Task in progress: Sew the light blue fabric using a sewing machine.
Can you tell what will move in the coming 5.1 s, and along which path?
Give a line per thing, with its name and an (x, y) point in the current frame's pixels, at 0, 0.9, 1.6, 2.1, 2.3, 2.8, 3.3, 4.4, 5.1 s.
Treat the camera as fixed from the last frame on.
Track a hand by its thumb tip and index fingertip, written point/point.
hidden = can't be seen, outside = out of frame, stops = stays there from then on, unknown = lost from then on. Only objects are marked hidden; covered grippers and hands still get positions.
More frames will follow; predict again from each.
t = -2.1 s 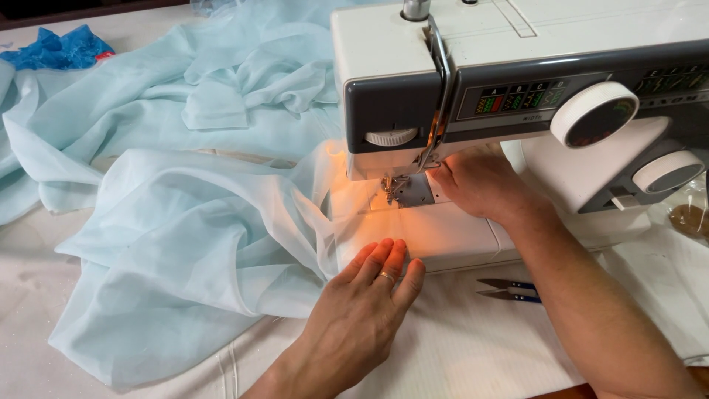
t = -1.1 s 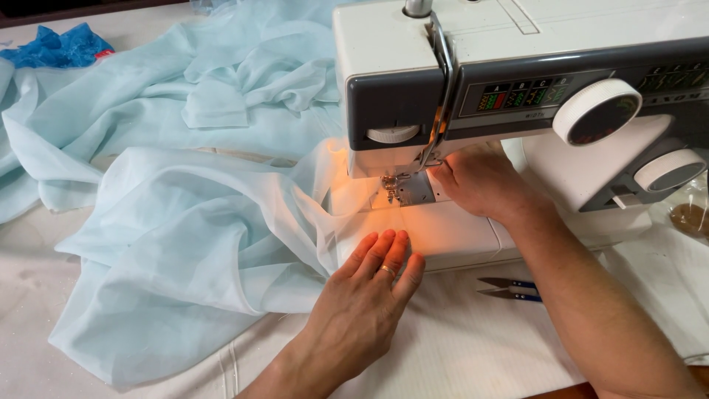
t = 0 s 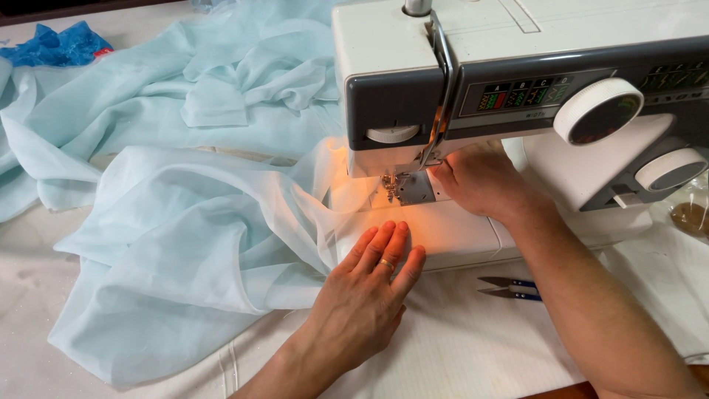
left hand: (397, 298)/(419, 249) (398, 292)/(421, 250) (402, 299)/(422, 247) (402, 301)/(420, 245) (400, 299)/(419, 244) (399, 297)/(417, 240) (398, 295)/(415, 236) (412, 290)/(404, 221) (367, 231)/(349, 182)
right hand: (437, 166)/(468, 185) (437, 167)/(467, 186) (440, 166)/(466, 185) (436, 167)/(466, 188) (436, 166)/(467, 189) (436, 166)/(466, 187) (435, 165)/(465, 186) (438, 164)/(459, 183) (422, 211)/(424, 179)

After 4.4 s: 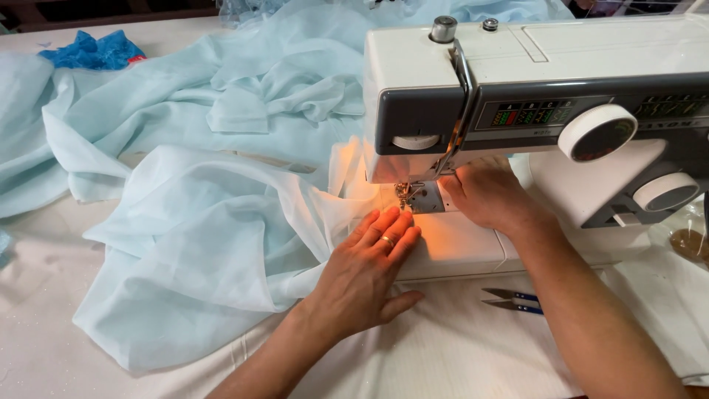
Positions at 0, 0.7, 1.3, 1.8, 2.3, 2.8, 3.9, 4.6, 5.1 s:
sheer light blue fabric piece: (235, 235) (228, 235) (232, 231) (234, 229) (234, 228) (229, 227) (227, 238) (234, 232) (200, 252)
left hand: (420, 296)/(416, 229) (380, 236)/(364, 190) (364, 198)/(354, 202) (366, 190)/(344, 195) (368, 190)/(335, 185) (334, 179)/(337, 183) (229, 194)/(193, 156) (119, 228)/(128, 237) (29, 262)/(35, 267)
right hand: (448, 179)/(467, 198) (433, 221)/(435, 191) (404, 277)/(390, 235) (404, 277)/(391, 233) (406, 278)/(395, 238) (405, 280)/(392, 239) (363, 264)/(357, 233) (388, 285)/(391, 276) (353, 252)/(349, 234)

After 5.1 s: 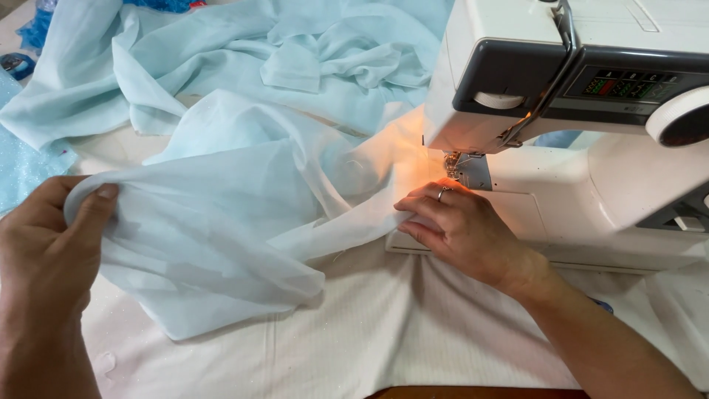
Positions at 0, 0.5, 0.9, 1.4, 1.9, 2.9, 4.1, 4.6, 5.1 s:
sheer light blue fabric piece: (260, 202) (240, 209) (251, 200) (243, 201) (243, 194) (248, 192) (249, 189) (263, 188) (258, 189)
left hand: (105, 187)/(108, 192) (15, 199)/(5, 206) (91, 221)/(54, 195) (251, 252)/(250, 218) (210, 236)/(226, 221) (214, 215)/(227, 216) (208, 188)/(217, 192) (217, 190)/(224, 192) (218, 190)/(225, 191)
right hand: (401, 227)/(400, 208) (404, 217)/(405, 218) (400, 282)/(405, 274) (413, 290)/(411, 272) (389, 263)/(383, 243) (347, 269)/(357, 271) (281, 239)/(284, 236) (282, 235)/(285, 217) (267, 213)/(281, 216)

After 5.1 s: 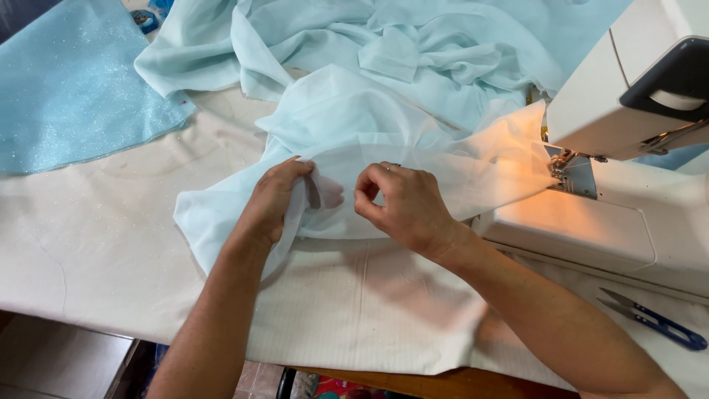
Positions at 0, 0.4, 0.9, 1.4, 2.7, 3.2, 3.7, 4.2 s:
left hand: (303, 164)/(307, 166) (307, 164)/(311, 164) (304, 167)/(307, 166) (303, 165)/(305, 165) (294, 172)/(298, 175) stops
right hand: (352, 193)/(362, 198) (407, 261)/(422, 255) (417, 191)/(427, 187) (446, 239)/(456, 245) (494, 194)/(497, 199) (501, 222)/(512, 226) (482, 201)/(486, 196) (481, 195)/(484, 195)

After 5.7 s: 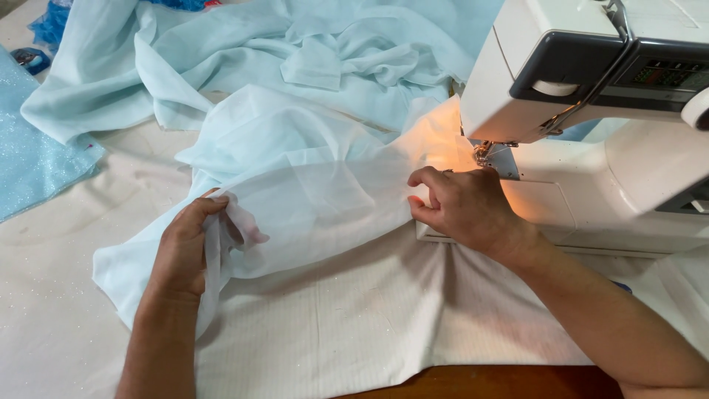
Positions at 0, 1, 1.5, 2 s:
left hand: (220, 201)/(233, 198) (223, 202)/(237, 199) (233, 223)/(254, 218) (228, 218)/(247, 217)
right hand: (420, 195)/(420, 190) (407, 189)/(411, 181) (404, 184)/(410, 183) (436, 191)/(436, 199)

